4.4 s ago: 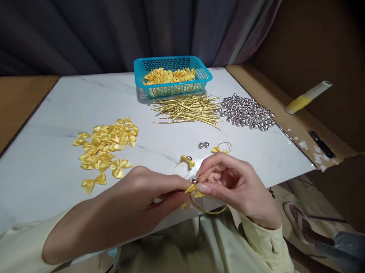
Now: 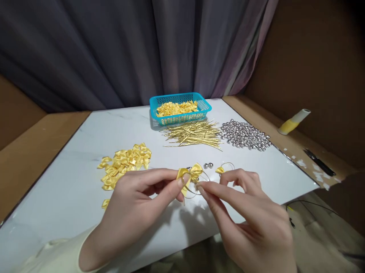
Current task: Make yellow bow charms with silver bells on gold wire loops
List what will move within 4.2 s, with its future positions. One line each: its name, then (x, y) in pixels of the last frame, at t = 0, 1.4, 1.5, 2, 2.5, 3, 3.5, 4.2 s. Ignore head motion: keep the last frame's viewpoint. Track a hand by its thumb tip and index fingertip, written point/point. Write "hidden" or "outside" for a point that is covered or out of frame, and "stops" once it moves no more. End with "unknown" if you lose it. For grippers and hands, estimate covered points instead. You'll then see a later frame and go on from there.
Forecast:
left hand: (182, 181)/(184, 199) (188, 185)/(196, 195) (188, 186)/(197, 193) (189, 185)/(198, 193) (188, 187)/(197, 192) (187, 185)/(198, 187) (188, 184)/(195, 192) (182, 182)/(190, 188)
right hand: (211, 190)/(202, 188) (217, 188)/(202, 198) (219, 188)/(201, 195) (219, 189)/(204, 202) (222, 190)/(210, 211) (220, 188)/(202, 195) (216, 189)/(209, 210) (208, 187)/(199, 195)

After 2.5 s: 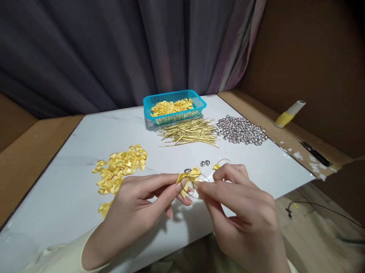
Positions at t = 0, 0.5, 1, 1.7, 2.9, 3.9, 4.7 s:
yellow bow on gold wire loop: (189, 177) (188, 177) (188, 175) (187, 172) (184, 173) stops
left hand: (181, 188)/(189, 193) (179, 187)/(190, 188) (181, 185)/(188, 193) (175, 183)/(183, 189) (176, 178)/(181, 203) (176, 182)/(181, 204) (175, 179)/(183, 198)
right hand: (214, 190)/(201, 212) (213, 188)/(194, 196) (209, 189)/(202, 211) (201, 187)/(190, 196) (194, 186)/(179, 183) (194, 187)/(180, 184) (191, 189)/(182, 183)

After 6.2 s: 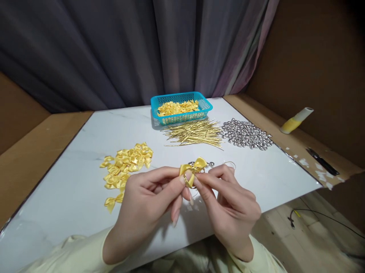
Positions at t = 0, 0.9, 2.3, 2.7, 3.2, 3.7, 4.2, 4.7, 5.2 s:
right hand: (200, 181)/(192, 179) (201, 183)/(191, 179) (206, 180)/(194, 178) (208, 180)/(195, 178) (209, 179)/(195, 179) (208, 180)/(195, 180) (206, 182)/(194, 179) (209, 181)/(195, 184) (202, 178)/(193, 182)

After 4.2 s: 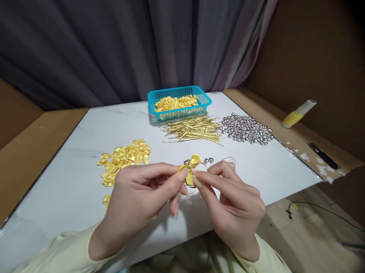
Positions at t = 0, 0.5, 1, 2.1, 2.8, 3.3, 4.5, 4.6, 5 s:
left hand: (187, 175)/(191, 191) (189, 175)/(188, 199) (184, 176)/(190, 194) (183, 171)/(182, 195) (185, 176)/(184, 200) (183, 178)/(184, 200) (189, 181)/(188, 204) stops
right hand: (203, 179)/(190, 178) (207, 179)/(190, 182) (199, 176)/(189, 181) (199, 179)/(209, 184) (199, 179)/(209, 186) (196, 181)/(191, 183) (202, 181)/(194, 196) stops

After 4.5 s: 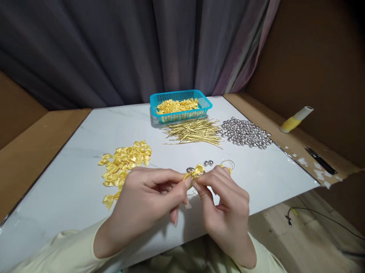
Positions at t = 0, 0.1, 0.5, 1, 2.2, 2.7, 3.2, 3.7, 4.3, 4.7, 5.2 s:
yellow bow on gold wire loop: (194, 172) (195, 172) (194, 171) (193, 170) (192, 170) (192, 170) (192, 169) (192, 170) (190, 167) (185, 163) (184, 164)
left hand: (191, 181)/(190, 203) (190, 180)/(191, 203) (190, 182)/(190, 205) (187, 179)/(187, 200) (189, 179)/(189, 200) (189, 177)/(188, 199) (191, 175)/(185, 198) (190, 176)/(186, 198) (186, 172)/(185, 193) (183, 166)/(177, 189) (182, 167)/(177, 189)
right hand: (203, 182)/(195, 196) (203, 182)/(195, 196) (202, 182)/(194, 195) (204, 183)/(194, 195) (203, 183)/(195, 195) (203, 183)/(194, 195) (205, 184)/(194, 196) (205, 184)/(195, 196) (197, 180)/(192, 191) (208, 177)/(203, 174) (208, 200)/(205, 210)

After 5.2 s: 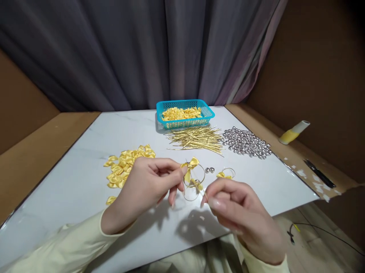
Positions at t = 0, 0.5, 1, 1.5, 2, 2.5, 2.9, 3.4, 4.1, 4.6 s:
yellow bow on gold wire loop: (190, 167) (194, 177) (193, 190) (194, 197) (195, 195) (197, 203) (198, 204) (199, 205) (199, 205) (202, 201)
thin pale gold thread: (203, 197) (199, 206) (195, 214) (192, 222) (192, 215) (202, 170) (205, 166) (207, 163) (206, 162) (216, 164)
left hand: (188, 170)/(183, 190) (192, 181)/(187, 202) (190, 192)/(187, 208) (195, 199)/(183, 209) (190, 201)/(183, 209) (191, 207)/(188, 218) (196, 206)/(185, 219) (195, 212)/(188, 222) (198, 208)/(188, 220) (204, 211)/(195, 220)
right hand: (213, 200)/(209, 209) (211, 169)/(209, 174) (193, 174)/(198, 186) (188, 181)/(201, 192) (189, 171)/(203, 182) (200, 143)/(213, 154) (208, 123)/(220, 133) (212, 107)/(224, 117) (211, 104)/(223, 114) (199, 109)/(218, 126)

